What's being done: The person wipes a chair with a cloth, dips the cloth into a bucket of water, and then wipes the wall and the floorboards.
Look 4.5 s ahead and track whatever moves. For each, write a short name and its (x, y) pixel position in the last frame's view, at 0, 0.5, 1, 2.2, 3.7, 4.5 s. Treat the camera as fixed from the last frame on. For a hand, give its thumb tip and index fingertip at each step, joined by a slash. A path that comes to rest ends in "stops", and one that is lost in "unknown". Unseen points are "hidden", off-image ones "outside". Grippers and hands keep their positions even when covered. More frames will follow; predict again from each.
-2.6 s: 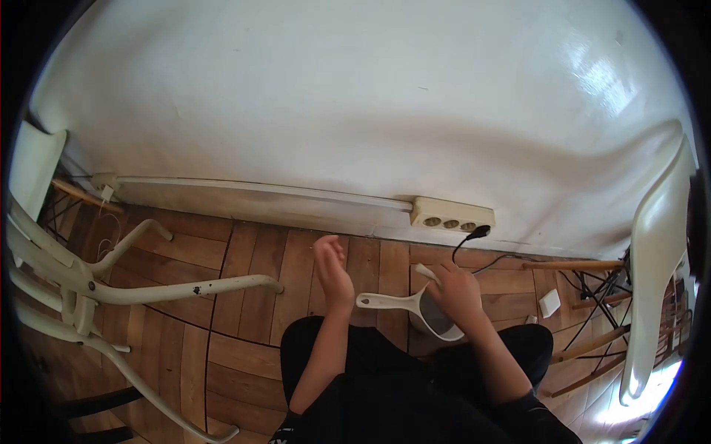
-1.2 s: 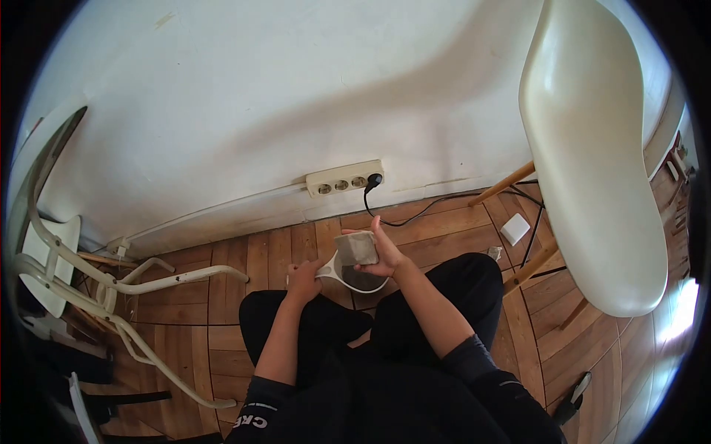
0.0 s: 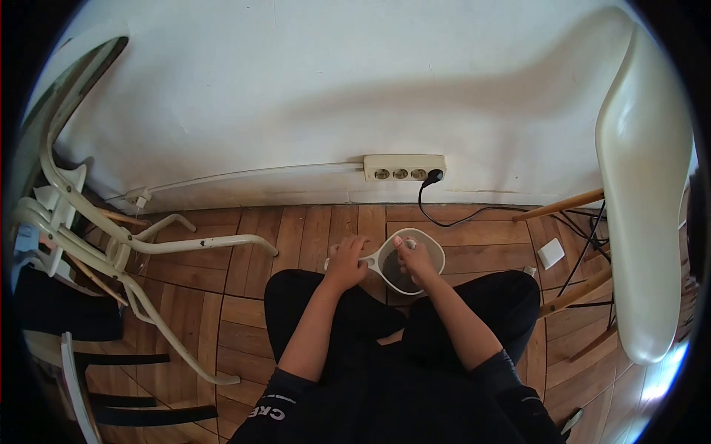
small grey-white cleaning cloth pad: (409, 244) (407, 257) (409, 254) (406, 249) (347, 189) (337, 184)
left hand: (363, 261)/(367, 239) (362, 259)/(367, 238) (356, 246)/(360, 230) (349, 236)/(349, 224) (302, 201)/(304, 196) (296, 203)/(297, 198)
right hand: (394, 232)/(398, 245) (411, 222)/(410, 246) (407, 224)/(410, 247) (397, 237)/(400, 252) (361, 208)/(336, 191) (349, 202)/(329, 188)

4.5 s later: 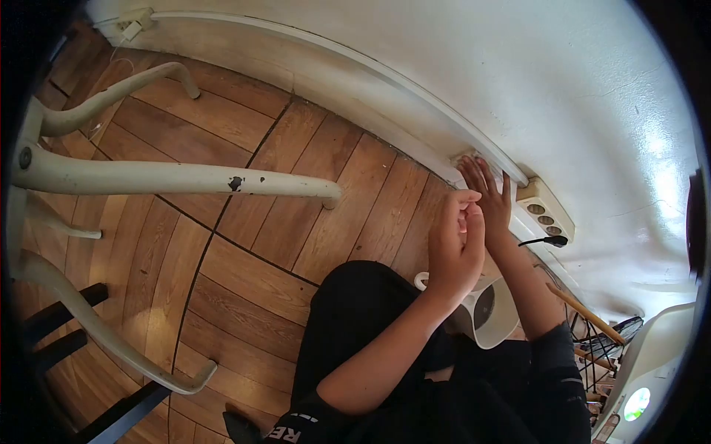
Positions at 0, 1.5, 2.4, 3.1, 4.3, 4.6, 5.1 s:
small grey-white cleaning cloth pad: (467, 162) (383, 102) (365, 89) (484, 175) (492, 197) (449, 149) (501, 190)
left hand: (476, 207)/(477, 195) (460, 200)/(465, 190) (457, 199)/(462, 189) (465, 204)/(468, 192) (470, 203)/(477, 195) (474, 203)/(479, 196) (480, 209)/(484, 200)
right hand: (463, 192)/(456, 161) (389, 141)/(383, 104) (379, 126)/(365, 94) (475, 199)/(476, 168) (485, 218)/(484, 191) (453, 182)/(447, 151) (489, 216)/(495, 186)

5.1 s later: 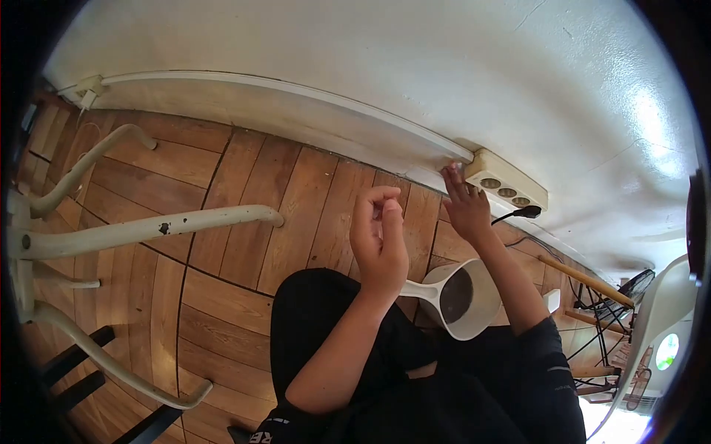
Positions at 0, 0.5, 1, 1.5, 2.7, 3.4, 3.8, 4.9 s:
small grey-white cleaning cloth pad: (454, 171) (453, 172) (410, 158) (459, 186) (341, 150) (399, 163) (316, 136) (281, 129)
left hand: (394, 202)/(398, 191) (390, 199)/(396, 190) (399, 199)/(404, 191) (398, 200)/(404, 193) (357, 197)/(367, 184) (342, 202)/(354, 184) (334, 201)/(346, 183) (320, 200)/(331, 182)
right hand: (448, 200)/(445, 168) (452, 204)/(448, 170) (428, 185)/(406, 159) (471, 210)/(456, 183) (365, 158)/(333, 144) (409, 185)/(383, 161) (335, 160)/(304, 137) (303, 138)/(275, 128)

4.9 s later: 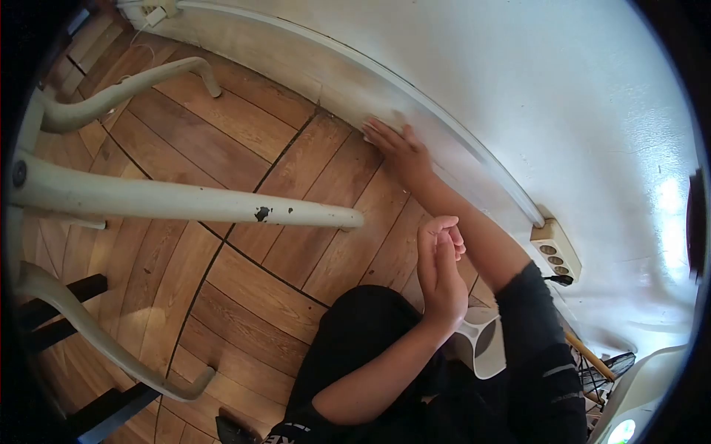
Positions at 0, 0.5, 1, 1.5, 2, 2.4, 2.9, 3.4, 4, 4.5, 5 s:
small grey-white cleaning cloth pad: (373, 130) (460, 193) (388, 140) (424, 182) (444, 223) (458, 257) (451, 227) (440, 174) (340, 101) (400, 149) (333, 99)
left hand: (445, 234)/(456, 218) (450, 236)/(458, 221) (444, 231)/(456, 217) (453, 229)/(466, 218) (489, 238)/(501, 237) (480, 233)/(494, 233) (446, 222)/(461, 217) (453, 223)/(465, 218) (412, 220)/(421, 204) (414, 227)/(419, 208) (392, 226)/(388, 203)
right hand: (391, 148)/(368, 127) (465, 210)/(447, 188) (403, 159)/(385, 136) (418, 203)/(415, 182) (455, 252)/(463, 223) (470, 241)/(453, 227) (474, 217)/(456, 205) (455, 191)/(430, 173) (358, 126)/(338, 102) (413, 168)/(391, 146) (351, 125)/(330, 100)

